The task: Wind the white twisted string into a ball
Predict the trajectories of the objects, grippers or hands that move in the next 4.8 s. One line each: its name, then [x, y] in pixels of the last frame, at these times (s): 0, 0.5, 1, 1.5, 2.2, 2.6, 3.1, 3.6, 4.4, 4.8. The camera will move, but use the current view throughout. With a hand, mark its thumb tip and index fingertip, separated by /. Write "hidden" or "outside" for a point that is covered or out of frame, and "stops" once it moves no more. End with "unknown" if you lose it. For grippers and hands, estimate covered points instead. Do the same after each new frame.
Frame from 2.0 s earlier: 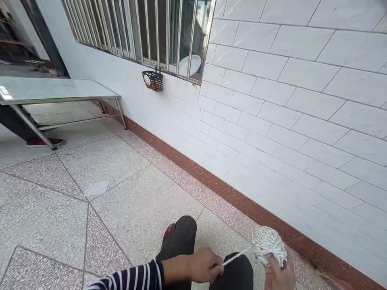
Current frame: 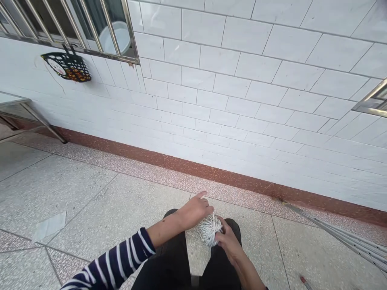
ball of white twisted string: [210, 230] [224, 231] [251, 198] [242, 176] [220, 231] [225, 233] [238, 227] [273, 225] [222, 212] [260, 209]
left hand: [207, 209]/[207, 215] [213, 212]/[214, 216] [221, 190]/[222, 196] [219, 209]/[218, 218] [215, 212]/[215, 214] [213, 215]/[215, 217] [199, 196]/[204, 195] [183, 191]/[189, 193] [213, 210]/[215, 214] [205, 192]/[203, 198]
right hand: [215, 234]/[213, 216] [232, 238]/[229, 214] [254, 212]/[253, 183] [235, 184]/[252, 169] [228, 236]/[224, 214] [231, 231]/[225, 209] [247, 218]/[237, 209] [276, 223]/[269, 203] [230, 211]/[222, 197] [276, 210]/[260, 189]

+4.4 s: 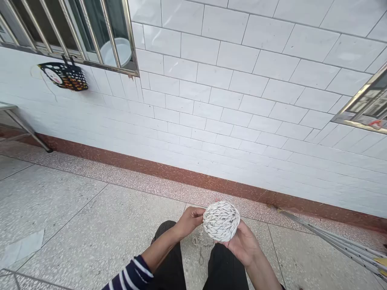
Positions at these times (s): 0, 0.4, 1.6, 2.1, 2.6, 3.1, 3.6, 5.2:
ball of white twisted string: [221, 221] [257, 215] hidden hidden [309, 237] [233, 199] [215, 233] hidden
left hand: [212, 219]/[214, 224] [203, 201]/[201, 207] [197, 102]/[193, 104] [196, 130]/[195, 132] [189, 196]/[192, 192] [222, 220]/[221, 229] [210, 223]/[209, 230] [202, 250]/[207, 253]
right hand: [229, 219]/[220, 206] [271, 214]/[257, 195] unknown

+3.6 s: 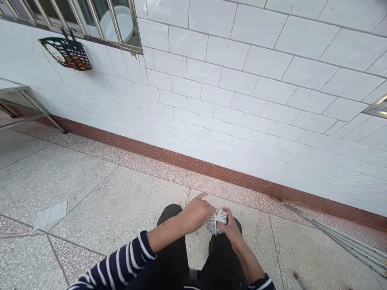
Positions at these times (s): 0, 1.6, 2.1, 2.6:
ball of white twisted string: [217, 221] hidden hidden [228, 246]
left hand: [212, 212]/[211, 218] [204, 235]/[208, 238] [186, 231]/[191, 236] [198, 212]/[206, 212]

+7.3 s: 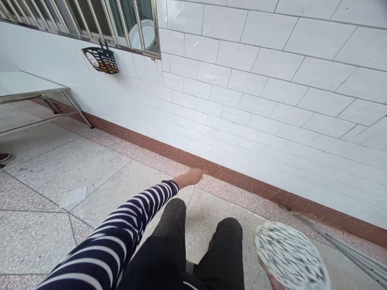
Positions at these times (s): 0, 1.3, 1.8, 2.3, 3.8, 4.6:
ball of white twisted string: [290, 256] hidden hidden [312, 235] [233, 228] [275, 206]
left hand: [204, 177]/[209, 175] [192, 170]/[192, 174] [205, 124]/[212, 120] [211, 144]/[215, 143] [210, 230]/[206, 237] [202, 211]/[202, 217]

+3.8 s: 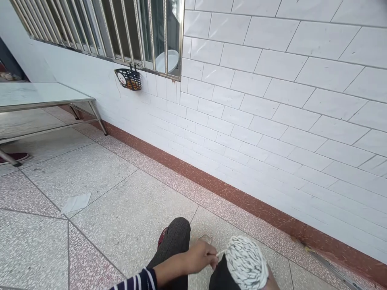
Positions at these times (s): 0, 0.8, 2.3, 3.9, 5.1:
ball of white twisted string: [246, 263] [297, 243] [261, 244] hidden [256, 233]
left hand: [218, 261]/[214, 269] [210, 236]/[210, 244] [223, 250]/[224, 257] [186, 180]/[185, 185] [233, 244]/[232, 253]
right hand: [251, 266]/[247, 242] [309, 261]/[302, 231] [278, 245]/[263, 227] unknown

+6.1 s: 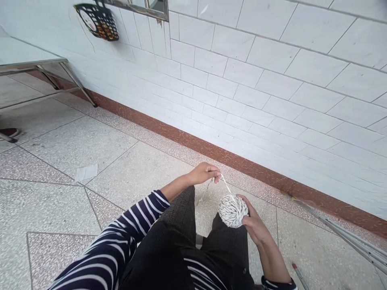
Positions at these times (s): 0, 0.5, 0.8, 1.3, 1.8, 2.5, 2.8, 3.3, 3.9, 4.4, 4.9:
ball of white twisted string: [233, 211] [271, 193] [261, 189] [259, 183] [223, 214] [268, 181] [227, 207] [262, 198] [230, 212] [232, 225] [253, 211]
left hand: [222, 173]/[217, 182] [203, 192]/[200, 200] [221, 181]/[225, 171] [234, 208]/[228, 214] [223, 185]/[217, 191] [219, 211]/[213, 219] [226, 194]/[220, 200] [225, 201]/[220, 208] [220, 201]/[219, 206] [216, 195]/[219, 196] [206, 194]/[212, 195]
right hand: [237, 220]/[235, 197] [273, 195]/[275, 190] [268, 194]/[269, 179] [259, 188]/[266, 174] [230, 220]/[230, 197] [262, 187]/[274, 178] [234, 211]/[236, 192] [273, 201]/[260, 186] [232, 216]/[229, 197] [238, 228]/[230, 206] [264, 213]/[250, 199]

